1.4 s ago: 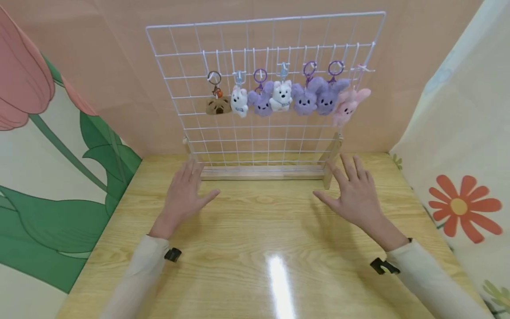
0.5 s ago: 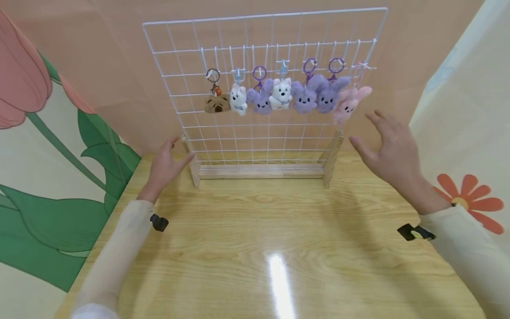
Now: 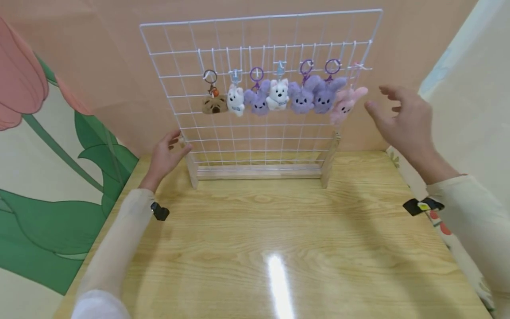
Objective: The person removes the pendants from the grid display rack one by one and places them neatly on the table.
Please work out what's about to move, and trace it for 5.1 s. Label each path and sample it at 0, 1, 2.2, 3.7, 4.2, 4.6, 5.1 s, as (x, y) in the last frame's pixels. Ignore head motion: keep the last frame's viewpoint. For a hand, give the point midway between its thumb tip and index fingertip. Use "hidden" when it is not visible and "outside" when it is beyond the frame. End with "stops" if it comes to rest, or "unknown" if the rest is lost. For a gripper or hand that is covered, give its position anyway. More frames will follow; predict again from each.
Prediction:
pink plush bunny keychain: (343, 105) (342, 106) (350, 108) (358, 166) (355, 185) (353, 199) (353, 215)
right hand: (383, 94) (365, 72) (378, 67) (383, 137) (379, 164) (377, 180) (375, 200)

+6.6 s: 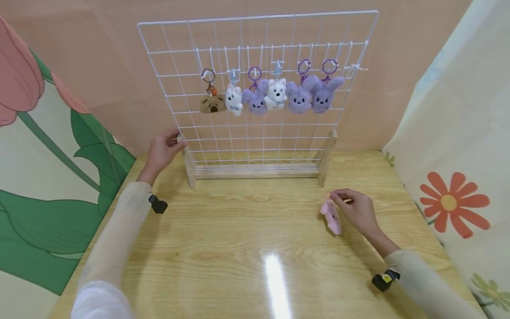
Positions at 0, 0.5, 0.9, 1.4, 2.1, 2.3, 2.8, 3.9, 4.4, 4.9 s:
right hand: (342, 195) (334, 198) (331, 200) (339, 179) (348, 127) (349, 112) (353, 82) (344, 67) (344, 66) (350, 66)

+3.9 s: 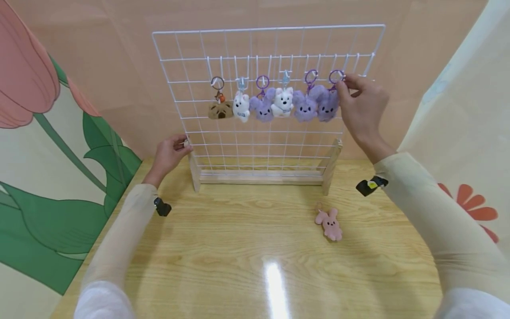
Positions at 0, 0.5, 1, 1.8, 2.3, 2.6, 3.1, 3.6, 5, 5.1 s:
purple plush bunny keychain: (328, 105) (329, 105) (332, 106) (333, 118) (328, 141) (327, 159) (322, 182) (317, 201) (311, 233) (311, 232)
right hand: (350, 77) (351, 76) (356, 76) (360, 87) (354, 117) (351, 136) (345, 164) (339, 186) (330, 219) (330, 217)

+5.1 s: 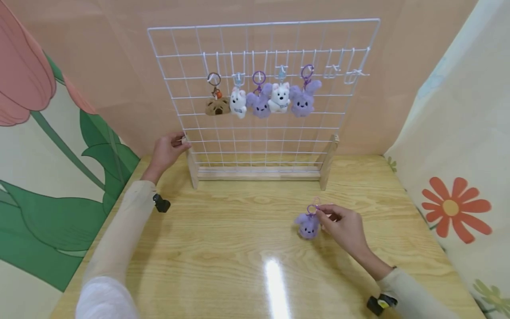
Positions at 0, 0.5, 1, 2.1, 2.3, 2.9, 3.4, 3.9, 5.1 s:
right hand: (327, 212) (324, 204) (321, 203) (319, 195) (320, 183) (322, 147) (329, 114) (328, 85) (319, 71)

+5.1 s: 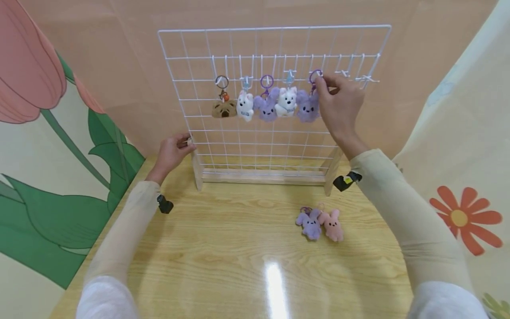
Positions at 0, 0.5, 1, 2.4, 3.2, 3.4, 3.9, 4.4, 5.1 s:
purple plush bunny keychain: (308, 106) (308, 106) (309, 106) (314, 118) (303, 150) (297, 158) (296, 174) (292, 191) (289, 215)
right hand: (328, 76) (327, 76) (331, 75) (340, 85) (322, 125) (318, 134) (312, 155) (309, 174) (308, 200)

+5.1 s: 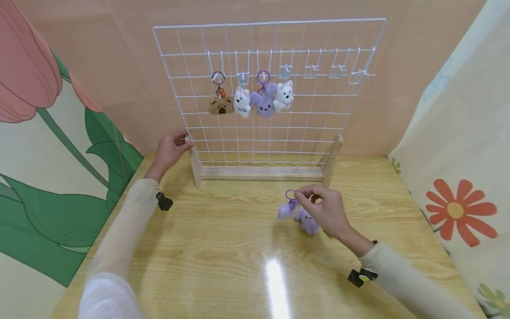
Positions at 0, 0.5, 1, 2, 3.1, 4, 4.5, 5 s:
purple plush bunny keychain: (287, 210) (287, 221) (290, 229) (285, 220) stops
right hand: (306, 195) (305, 208) (304, 217) (298, 201) (302, 194) (307, 124) (305, 94) (297, 77)

